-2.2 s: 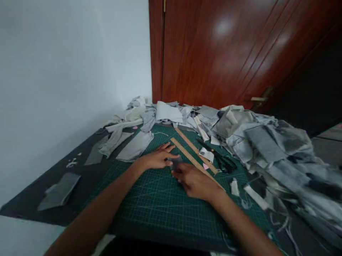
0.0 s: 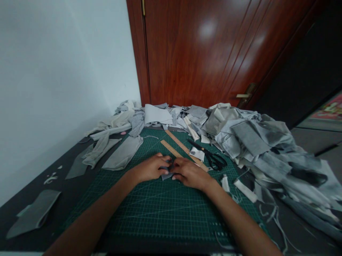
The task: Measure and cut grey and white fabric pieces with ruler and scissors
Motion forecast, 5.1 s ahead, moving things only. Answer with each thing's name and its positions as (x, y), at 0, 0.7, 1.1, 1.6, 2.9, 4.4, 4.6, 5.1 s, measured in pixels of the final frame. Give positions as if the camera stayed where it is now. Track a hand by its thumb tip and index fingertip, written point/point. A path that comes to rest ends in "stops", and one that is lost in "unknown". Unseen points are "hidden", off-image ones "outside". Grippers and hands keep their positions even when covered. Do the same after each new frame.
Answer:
small folded grey fabric piece: (168, 174) (168, 170) (167, 170) (166, 172) (174, 162) (177, 156) (173, 159) (171, 159)
left hand: (167, 173)/(169, 175) (163, 168)/(170, 168) (162, 171)/(171, 164) (166, 171)/(173, 163) (170, 151)/(172, 157) (168, 149)/(170, 161) (170, 150)/(176, 158) (169, 152)/(174, 157)
right hand: (174, 178)/(171, 176) (174, 169)/(173, 174) (174, 168)/(171, 171) (171, 175)/(165, 177) (179, 154)/(177, 157) (183, 153)/(181, 155) (180, 165)/(172, 161) (169, 169)/(170, 158)

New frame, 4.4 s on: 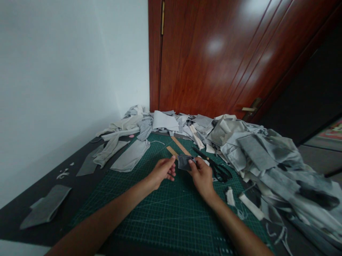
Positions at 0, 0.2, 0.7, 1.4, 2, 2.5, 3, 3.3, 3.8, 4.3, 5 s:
small folded grey fabric piece: (184, 163) (180, 165) (178, 165) (187, 167) (191, 169) (179, 170) (173, 173) (176, 172) (177, 181) (177, 181) (178, 184)
left hand: (177, 155)/(177, 167) (179, 156)/(184, 165) (178, 158)/(181, 163) (174, 154)/(183, 163) (187, 170)/(186, 173) (178, 162)/(182, 162) (176, 156)/(179, 162) (179, 163)/(182, 160) (180, 174)/(185, 162) (179, 173)/(184, 163) (180, 177)/(187, 166)
right hand: (190, 161)/(188, 162) (186, 171)/(179, 167) (176, 174)/(177, 164) (193, 158)/(193, 160) (196, 154)/(195, 156) (188, 165)/(183, 163) (182, 177)/(172, 177) (178, 182)/(174, 167) (179, 176)/(182, 172) (179, 175)/(182, 169) (179, 177)/(183, 176)

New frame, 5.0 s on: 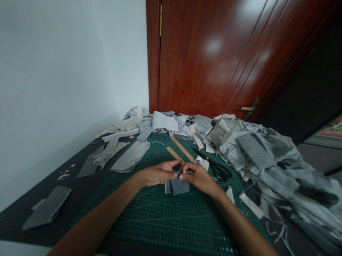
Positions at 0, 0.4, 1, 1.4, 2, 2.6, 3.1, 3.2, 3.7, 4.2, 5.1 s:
small folded grey fabric piece: (177, 184) (181, 175) (179, 173) (180, 172) (182, 172) (179, 173) (178, 172) (178, 172) (178, 167) (179, 177) (181, 172)
left hand: (179, 177)/(187, 166) (181, 171)/(179, 163) (178, 160)/(176, 155) (178, 159)/(176, 155) (177, 162)/(176, 164) (179, 163)/(175, 164) (179, 162)/(172, 155) (179, 162)/(171, 153) (178, 161)/(166, 143) (181, 167)/(170, 143) (183, 165)/(185, 164)
right hand: (179, 177)/(183, 176) (180, 168)/(186, 169) (181, 166)/(186, 168) (182, 163)/(186, 167) (184, 162)/(187, 166) (182, 164)/(186, 165) (183, 164)/(187, 161) (183, 165)/(186, 161) (186, 161)/(188, 161) (179, 167)/(179, 168) (185, 161)/(187, 168)

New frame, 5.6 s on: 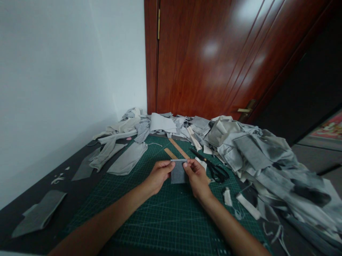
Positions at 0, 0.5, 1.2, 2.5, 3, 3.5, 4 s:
small folded grey fabric piece: (178, 172) (178, 171) (178, 172) (177, 172) (166, 185) (168, 193) (166, 195)
left hand: (178, 163)/(181, 166) (178, 163)/(180, 166) (179, 165)/(181, 168) (179, 166)/(176, 167) (162, 164)/(168, 165) (167, 188)/(172, 184) (167, 188)/(170, 188)
right hand: (184, 163)/(185, 164) (185, 165)/(184, 161) (185, 165)/(182, 161) (183, 164)/(181, 167) (169, 192)/(168, 195) (177, 195)/(167, 201) (174, 203)/(169, 206)

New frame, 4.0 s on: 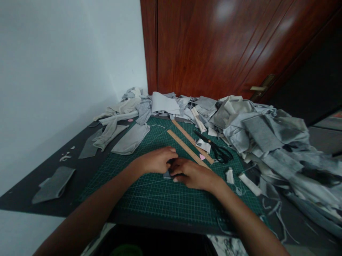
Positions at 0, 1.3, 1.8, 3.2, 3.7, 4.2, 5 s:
small folded grey fabric piece: (168, 173) (170, 174) (168, 171) (177, 169) (177, 171) (178, 173) (183, 176)
large black scissors: (214, 147) (214, 147) (214, 147) hidden (211, 148) (201, 139) (197, 255)
left hand: (169, 166)/(172, 167) (172, 176)/(176, 168) (164, 172)/(176, 166) (171, 173)/(174, 164) (170, 177)/(176, 172) (178, 194)/(177, 173) (184, 186)/(181, 178)

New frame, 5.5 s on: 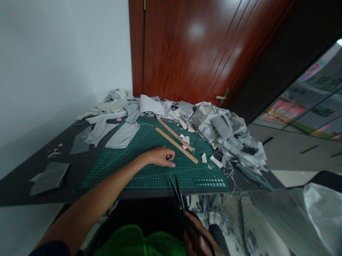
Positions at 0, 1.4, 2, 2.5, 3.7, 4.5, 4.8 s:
left hand: (172, 166)/(171, 162) (164, 161)/(165, 156) (162, 164)/(166, 156) stops

